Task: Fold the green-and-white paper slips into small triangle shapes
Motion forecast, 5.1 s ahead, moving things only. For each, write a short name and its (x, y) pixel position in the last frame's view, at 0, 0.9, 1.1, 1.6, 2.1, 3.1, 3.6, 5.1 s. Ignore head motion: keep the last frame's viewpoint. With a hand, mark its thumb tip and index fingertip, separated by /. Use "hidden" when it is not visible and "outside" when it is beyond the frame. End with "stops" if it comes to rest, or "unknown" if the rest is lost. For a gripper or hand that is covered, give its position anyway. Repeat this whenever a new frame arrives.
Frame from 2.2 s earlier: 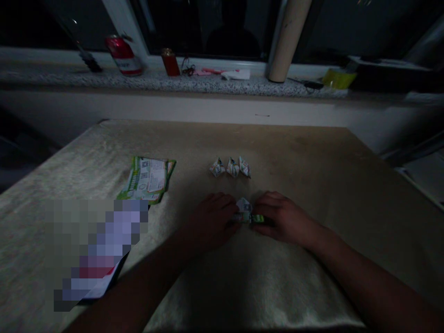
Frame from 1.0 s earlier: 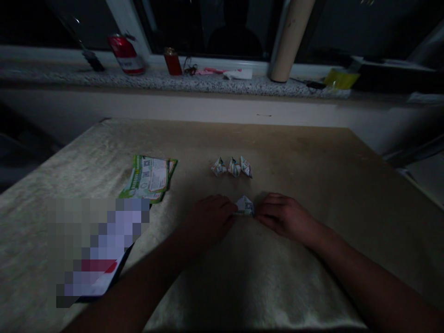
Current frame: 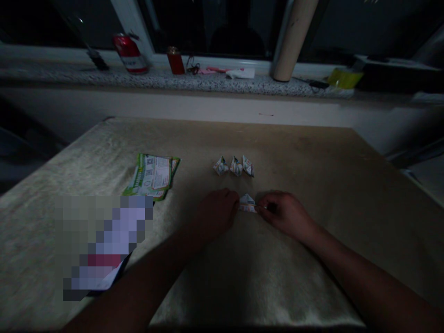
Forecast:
left hand: (238, 203)/(236, 206) (237, 203)/(237, 203) (237, 202)/(238, 203) (243, 207)/(237, 204) (243, 206)/(234, 208) (237, 205)/(227, 207) (236, 205)/(227, 207) (228, 205)/(230, 202)
right hand: (259, 207)/(260, 213) (252, 207)/(259, 210) (249, 206)/(257, 209) (250, 206)/(257, 206) (250, 207)/(256, 207) (252, 207)/(257, 210) (262, 209)/(264, 208) (256, 203)/(261, 206)

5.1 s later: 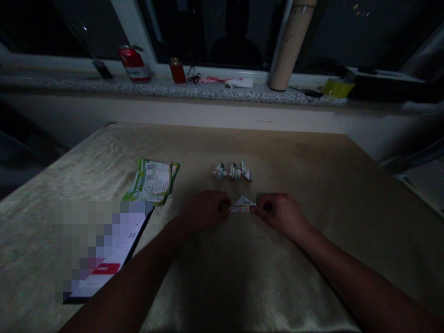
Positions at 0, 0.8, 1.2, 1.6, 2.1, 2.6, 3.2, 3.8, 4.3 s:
green-and-white folded paper slip: (243, 204) (248, 207) (248, 218) (246, 219) (246, 219) (243, 219) (238, 216) (241, 220) (247, 217)
left hand: (228, 210)/(229, 207) (233, 213)/(232, 213) (234, 218)/(236, 220) (233, 217)/(233, 219) (233, 214)/(234, 215) (233, 213)/(233, 214) (228, 212)/(230, 214) (235, 218)/(232, 216) (238, 217)/(231, 216)
right hand: (255, 208)/(260, 211) (252, 209)/(254, 208) (259, 220)/(250, 222) (247, 226)/(241, 219) (247, 226)/(240, 220) (245, 226)/(238, 223) (244, 226)/(236, 222) (244, 226)/(238, 224) (246, 222)/(240, 219)

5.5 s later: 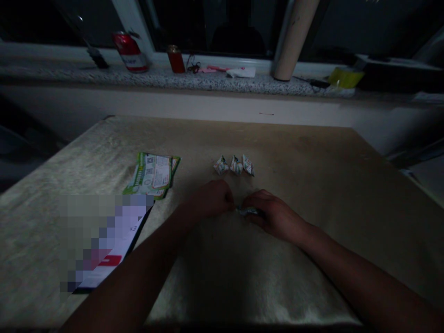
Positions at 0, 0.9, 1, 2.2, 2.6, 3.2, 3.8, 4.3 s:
green-and-white folded paper slip: (248, 211) (256, 209) (254, 210) (244, 223) stops
left hand: (231, 208)/(230, 208) (252, 209)/(246, 209) (252, 207)/(246, 209) (249, 214)/(242, 220) (252, 215)/(248, 219) stops
right hand: (246, 217)/(241, 213) (251, 224)/(250, 207) (251, 223)/(250, 206) (257, 215)/(248, 212) (258, 218)/(253, 210) (257, 221)/(255, 211) (255, 218)/(259, 214) (255, 216)/(261, 211)

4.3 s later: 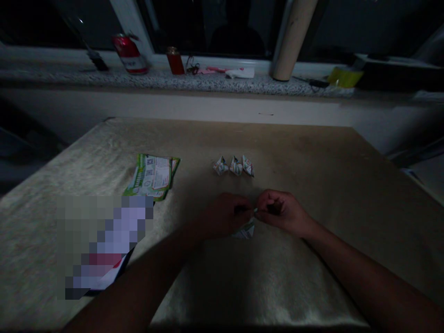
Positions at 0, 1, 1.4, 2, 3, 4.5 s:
green-and-white folded paper slip: (246, 227) (253, 220) (255, 218) (255, 221) (257, 232) (259, 196)
left hand: (253, 215)/(247, 222) (257, 205)/(253, 215) (257, 206)/(253, 213) (257, 208)/(251, 217) (265, 212)/(258, 221) (250, 205)/(250, 197)
right hand: (255, 217)/(261, 212) (260, 210)/(265, 213) (258, 210)/(265, 211) (259, 210)/(265, 213) (262, 209)/(274, 222) (270, 193)/(268, 192)

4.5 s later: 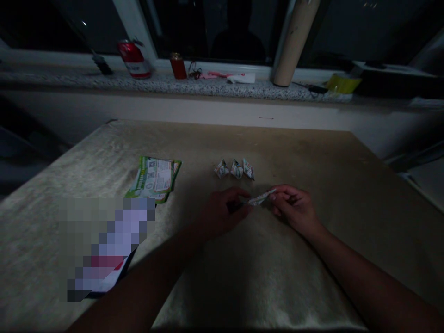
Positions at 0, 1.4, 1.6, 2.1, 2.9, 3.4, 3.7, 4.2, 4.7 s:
green-and-white folded paper slip: (259, 199) (249, 203) (247, 204) (248, 202) (247, 204) (245, 199) (255, 196) (251, 203) (251, 203)
left hand: (251, 208)/(250, 200) (243, 204)/(244, 196) (242, 203)/(243, 194) (244, 205)/(240, 198) (241, 198)/(249, 196) (243, 193)/(250, 195) (244, 216)/(251, 186) (247, 221)/(251, 213) (248, 212)/(247, 212)
right hand: (270, 197)/(268, 195) (260, 202)/(265, 214) (256, 204)/(263, 216) (253, 212)/(261, 219) (253, 213)/(251, 207) (256, 212)/(252, 206) (264, 212)/(261, 210) (260, 218)/(261, 216) (262, 213)/(264, 214)

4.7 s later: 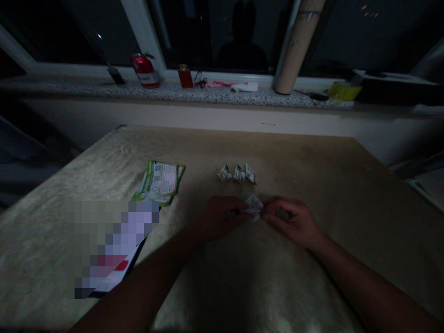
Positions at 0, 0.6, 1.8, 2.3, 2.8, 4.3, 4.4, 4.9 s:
green-and-white folded paper slip: (253, 207) (253, 205) (256, 212) (256, 213) (257, 213) (259, 226) (258, 227) (262, 215)
left hand: (250, 216)/(250, 217) (254, 216)/(248, 215) (254, 207)/(241, 202) (255, 208)/(253, 206) (255, 207)/(253, 205) (259, 214)/(252, 214) (256, 218)/(250, 217) (257, 212)/(254, 217)
right hand: (264, 217)/(266, 219) (260, 218)/(265, 221) (262, 212)/(264, 212) (261, 212)/(265, 213) (261, 211)/(265, 208) (263, 215)/(274, 234) (262, 217)/(275, 234) (258, 215)/(255, 219)

